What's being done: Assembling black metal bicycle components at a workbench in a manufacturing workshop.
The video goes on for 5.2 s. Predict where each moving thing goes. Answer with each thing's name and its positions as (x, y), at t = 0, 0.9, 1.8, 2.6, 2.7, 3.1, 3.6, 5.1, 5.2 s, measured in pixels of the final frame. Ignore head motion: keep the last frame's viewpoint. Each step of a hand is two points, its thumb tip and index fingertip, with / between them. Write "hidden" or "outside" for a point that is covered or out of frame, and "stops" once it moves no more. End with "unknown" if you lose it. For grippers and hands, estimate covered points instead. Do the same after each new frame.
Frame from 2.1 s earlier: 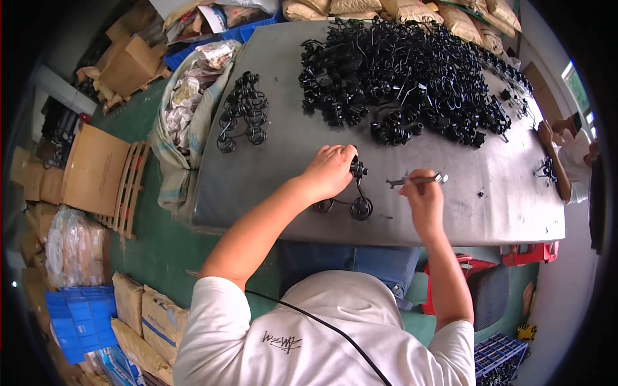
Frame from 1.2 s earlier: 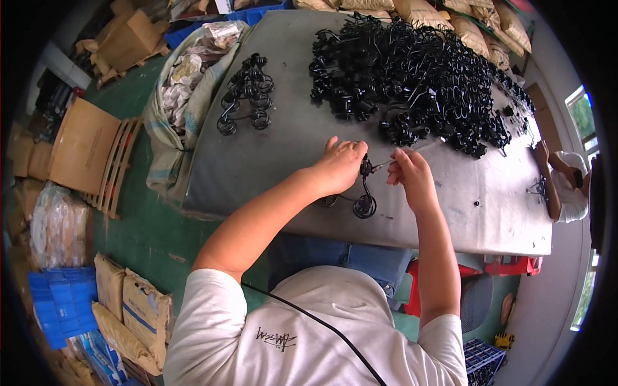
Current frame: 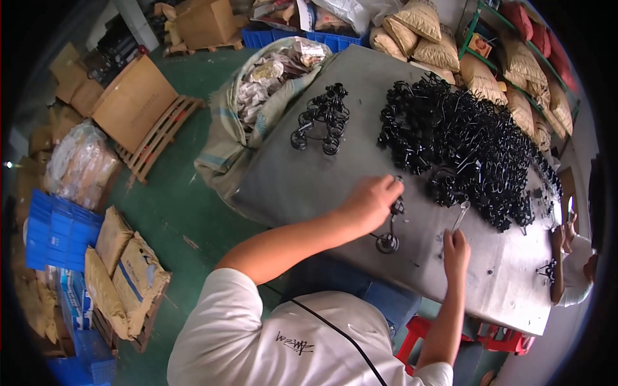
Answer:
silver combination wrench: (458, 222) (479, 265) hidden (479, 271) stops
black saddle spring frame with clamp: (389, 221) (315, 147) (301, 131) (307, 136) stops
black saddle spring frame: hidden hidden hidden (389, 203) (383, 195) (374, 196) (370, 185) stops
black seat clamp with bolt: hidden hidden hidden hidden (436, 186) (449, 215) (423, 238) stops
left hand: (384, 202)/(397, 190) (315, 134)/(308, 113) (336, 132)/(327, 101) (389, 199)/(387, 171) (380, 192)/(382, 169) (366, 187)/(371, 169) (411, 247)/(428, 223) (420, 239)/(437, 220) (420, 238)/(437, 220)
right hand: (448, 232)/(450, 241) (480, 274)/(486, 273) (455, 177)/(453, 164) (420, 190)/(426, 177) (435, 190)/(446, 174) (444, 220)/(455, 215) (434, 245)/(442, 235) (432, 251)/(437, 244) (433, 251)/(439, 244)

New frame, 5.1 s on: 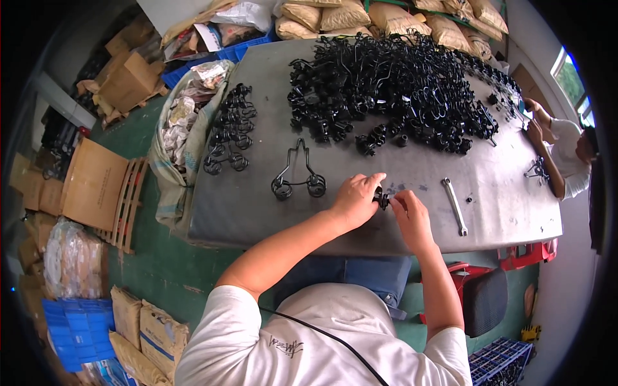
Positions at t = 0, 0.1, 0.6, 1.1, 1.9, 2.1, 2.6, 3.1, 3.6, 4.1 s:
black saddle spring frame: (298, 173) (298, 173) (298, 173) (298, 173) (304, 172) (317, 179) (343, 201) stops
black seat clamp with bolt: (380, 198) (381, 198) (384, 197) (389, 195) (379, 192) (376, 183) (346, 180) (345, 179) (345, 179) (340, 177)
small black nut: hidden hidden (392, 199) (394, 190) (397, 175) stops
left hand: (375, 202)/(383, 176) (375, 201)/(383, 176) (376, 198)/(385, 173) (381, 195)/(386, 172) (299, 175)/(293, 153) (307, 183)/(302, 158) (326, 190)/(320, 169) (338, 186)/(337, 182) (338, 189)/(336, 178) (340, 192)/(335, 170)
right hand: (392, 208)/(395, 199) (392, 207)/(395, 198) (395, 204)/(396, 197) (396, 204)/(397, 186) (386, 196)/(385, 180) (383, 190)/(383, 173) (359, 184)/(356, 166) (356, 184)/(353, 168) (355, 183)/(354, 169) (349, 182)/(350, 169)

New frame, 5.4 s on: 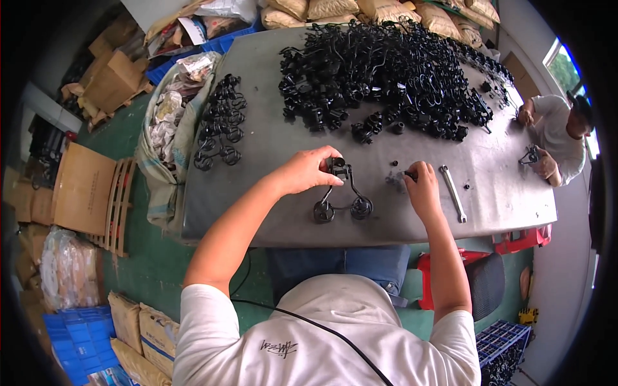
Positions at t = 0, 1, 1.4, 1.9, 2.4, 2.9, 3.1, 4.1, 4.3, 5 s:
black seat clamp with bolt: (336, 168) (335, 169) (337, 168) (338, 170) (323, 166) (330, 168) (330, 168) (337, 171) (336, 172) (343, 173)
black outer clamp plate: (412, 174) (412, 174) (412, 174) (412, 174) (411, 173) (394, 179) (391, 183) (343, 175) (343, 175) (349, 178)
black inner clamp washer: (409, 176) (345, 171) hidden hidden hidden hidden hidden hidden hidden hidden
small black nut: (394, 163) (394, 163) (394, 163) (394, 163) (394, 163) (394, 163) (394, 163) (394, 163) (394, 163) (357, 178)
left hand: (340, 184)/(336, 162) (339, 187)/(338, 163) (336, 184)/(332, 153) (340, 179)/(325, 176) (316, 171)/(311, 176) (323, 172)/(318, 178) (323, 172)/(318, 178) (329, 175)/(323, 178) (330, 175)/(324, 178) (337, 176)/(329, 179)
right hand: (407, 176)/(411, 169) (343, 171)/(349, 168) (345, 167)/(344, 159) (344, 168)/(346, 157) (410, 174)/(415, 167) (391, 184)/(398, 172) (394, 189)/(394, 174) (372, 171)/(375, 162) (400, 165)/(404, 156) (362, 184)/(360, 172)

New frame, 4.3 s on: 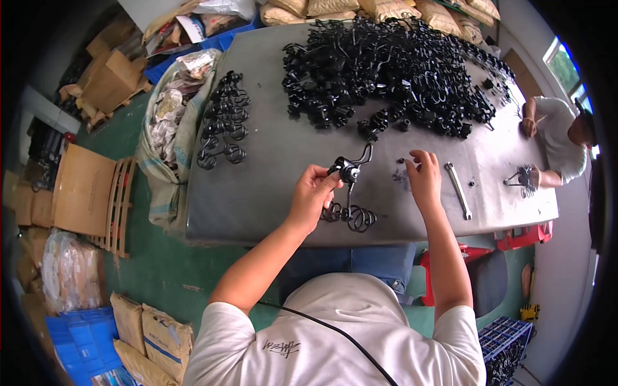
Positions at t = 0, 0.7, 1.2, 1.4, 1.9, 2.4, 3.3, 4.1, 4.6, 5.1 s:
black saddle spring frame: (349, 195) (357, 197) (361, 198) (361, 199) (362, 200) stops
black seat clamp with bolt: (345, 170) (351, 171) (356, 173) (356, 173) (359, 173) (360, 173) (362, 177) stops
black outer clamp plate: (351, 174) (358, 176) (363, 178) (363, 179) (366, 180) (366, 181) (369, 184) stops
small black nut: (400, 161) (366, 176) (370, 179) (370, 179) (372, 181) (373, 182) (376, 184) stops
left hand: (338, 173)/(332, 177) (346, 175)/(337, 177) (351, 177)/(341, 180) (352, 177)/(341, 180) (353, 179)/(342, 180) (353, 180)/(342, 181) (357, 182)/(344, 181) stops
right hand: (407, 163)/(411, 154) (371, 182)/(370, 171) (373, 186)/(375, 177) (374, 188)/(378, 179) (378, 191)/(376, 182) (376, 191)/(380, 183) (379, 191)/(385, 183) (379, 191)/(384, 187) (382, 186)/(386, 197) (381, 194)/(386, 190)

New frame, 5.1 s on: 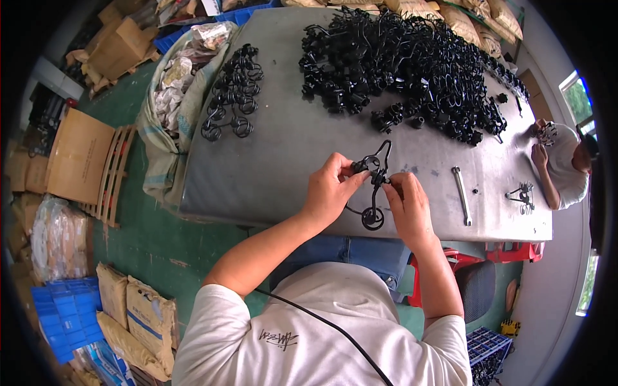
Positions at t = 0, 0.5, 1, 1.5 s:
right hand: (388, 186)/(393, 183) (387, 188)/(393, 183) (393, 175)/(391, 198) (388, 187)/(391, 190)

